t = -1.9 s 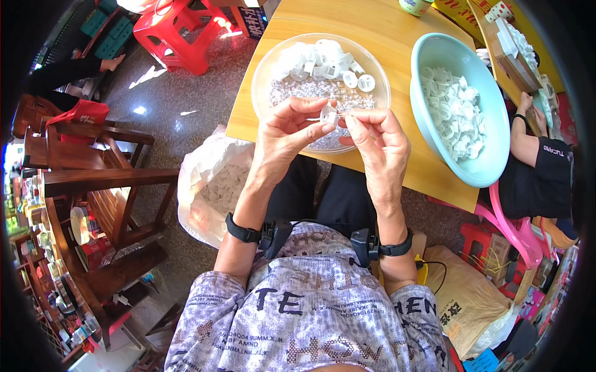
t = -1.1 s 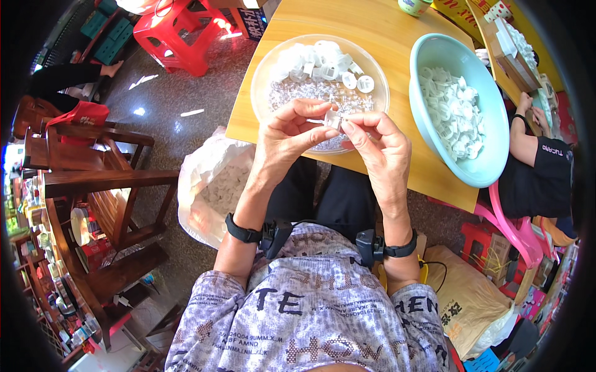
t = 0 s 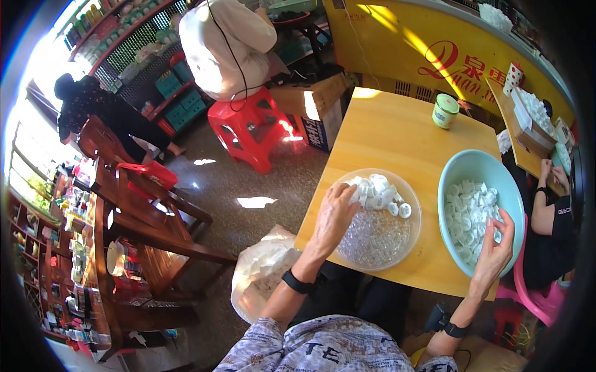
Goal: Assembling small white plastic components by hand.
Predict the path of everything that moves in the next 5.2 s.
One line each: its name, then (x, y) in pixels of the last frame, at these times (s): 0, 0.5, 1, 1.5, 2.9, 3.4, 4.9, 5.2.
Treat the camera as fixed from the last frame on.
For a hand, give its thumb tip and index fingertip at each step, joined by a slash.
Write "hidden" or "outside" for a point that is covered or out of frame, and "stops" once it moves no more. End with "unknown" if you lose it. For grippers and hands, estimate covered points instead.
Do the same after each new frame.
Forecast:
white plastic cap: hidden hidden hidden hidden (361, 212) (361, 219) (373, 236) (373, 237)
clear LED with wire legs: hidden hidden hidden (385, 221) (384, 233) (378, 232) (380, 238) (380, 239)
left hand: (357, 204)/(354, 186) (353, 202)/(352, 187) (364, 210)/(363, 199) (358, 218)/(358, 207) (360, 226)/(355, 215) (351, 221)/(351, 217) (371, 246)/(373, 226) (373, 247)/(374, 227)
right hand: (494, 221)/(498, 213) (388, 237)/(389, 229) (387, 225)/(385, 221) (389, 226)/(391, 215) (386, 238)/(388, 234) (383, 236)/(384, 231) (384, 244)/(387, 241) (385, 244)/(388, 241)

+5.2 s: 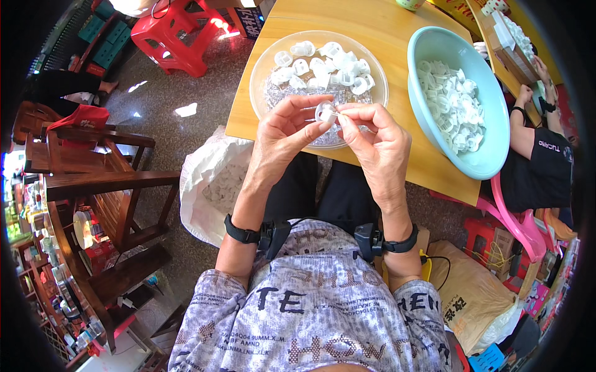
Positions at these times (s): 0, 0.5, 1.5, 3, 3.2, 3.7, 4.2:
left hand: (327, 125)/(326, 100) (328, 130)/(326, 104) (295, 91)/(300, 78) (336, 116)/(330, 106) (325, 103)/(323, 100) (327, 106)/(327, 103) (318, 102)/(322, 94)
right hand: (344, 120)/(347, 116) (347, 119)/(346, 115) (488, 98)/(497, 92) (338, 106)/(340, 98) (336, 113)/(342, 99) stops

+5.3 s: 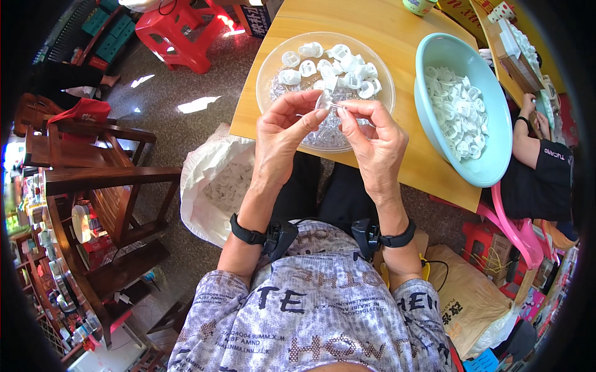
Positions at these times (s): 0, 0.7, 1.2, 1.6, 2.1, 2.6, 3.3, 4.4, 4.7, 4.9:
white plastic cap: (324, 100) (332, 108) (334, 113) (443, 92) hidden hidden hidden hidden hidden hidden
white plastic cap: hidden hidden hidden hidden (303, 88) (310, 90) (328, 106) (335, 107) (328, 102) (327, 97)
left hand: (323, 112)/(318, 95) (329, 120)/(325, 102) (332, 128)/(332, 113) (343, 98)/(337, 76) (322, 89)/(319, 80) (303, 98)/(300, 86) (333, 113)/(330, 97) (336, 120)/(330, 96) (330, 114)/(321, 94) (329, 109)/(320, 93)
right hand: (343, 114)/(346, 108) (344, 116)/(343, 109) (344, 120)/(344, 115) (452, 101)/(456, 93) (350, 111)/(349, 99) (341, 99)/(342, 94) (355, 107)/(356, 106) (353, 114)/(353, 115) (355, 114)/(353, 113) (349, 116)/(347, 113)

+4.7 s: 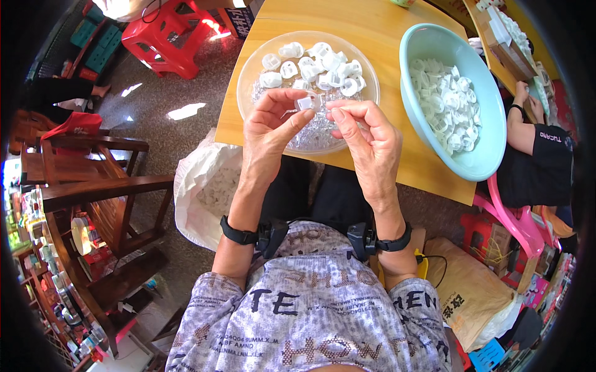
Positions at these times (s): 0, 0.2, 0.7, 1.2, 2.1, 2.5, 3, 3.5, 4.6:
white plastic cap: (309, 103) (308, 98) (309, 103) (310, 104) (321, 112) (318, 121) (468, 81) hidden hidden
white plastic cap: hidden hidden hidden hidden (303, 86) (303, 86) (303, 86) (305, 86) (301, 116)
left hand: (312, 115)/(303, 95) (311, 110)/(301, 94) (314, 119)/(305, 89) (315, 121)/(301, 96) (317, 128)/(308, 100) (311, 136)/(310, 113) (296, 94)/(293, 79) (300, 96)/(297, 84) (306, 120)/(297, 105)
right hand: (337, 114)/(335, 112) (331, 116)/(329, 112) (336, 106)/(332, 104) (329, 111)/(330, 109) (337, 111)/(335, 111) (328, 121)/(329, 121) (472, 90)/(475, 84) (341, 108)/(342, 107) (312, 112)/(311, 106)

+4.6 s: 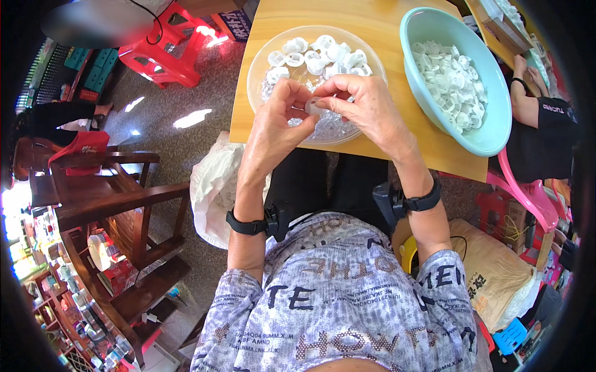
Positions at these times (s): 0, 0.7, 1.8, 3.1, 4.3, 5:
white plastic cap: (314, 108) (315, 103) (327, 96) (327, 100) (336, 109) (443, 72)
clear LED with wire legs: hidden (328, 91) (336, 104) (338, 105) hidden hidden
left hand: (317, 112)/(308, 98) (321, 112)/(320, 96) (322, 107)/(317, 87) (332, 114)/(318, 91) (330, 124)/(326, 109) (316, 97)/(312, 80)
right hand: (323, 104)/(321, 98) (337, 82)/(333, 80) (343, 108)/(345, 103) (346, 110)/(347, 105) (350, 115)/(353, 111) (454, 78)/(456, 73)

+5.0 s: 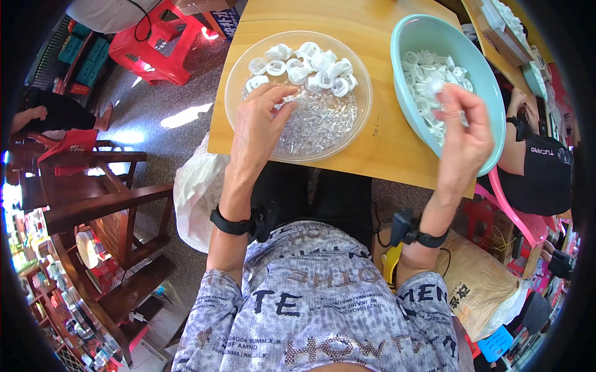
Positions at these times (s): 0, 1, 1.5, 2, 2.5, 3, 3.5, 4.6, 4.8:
white plastic cap: hidden (310, 85) (308, 83) (301, 106) (315, 112) (318, 100) (314, 103) (321, 106) (322, 107)
left hand: (297, 107)/(294, 89) (305, 90)/(310, 76) (312, 91)/(311, 74) (310, 113)/(305, 100) (311, 113)/(312, 110) (316, 111)/(313, 85) (318, 115)/(310, 88) (320, 120)/(317, 93) (321, 120)/(318, 93)
right hand: (446, 93)/(449, 88) (324, 98)/(321, 95) (331, 100)/(335, 100) (336, 106)/(335, 103) (327, 118)/(324, 112) (340, 114)/(339, 108) (333, 114)/(334, 108) (342, 115)/(342, 111) (342, 116)/(341, 113)

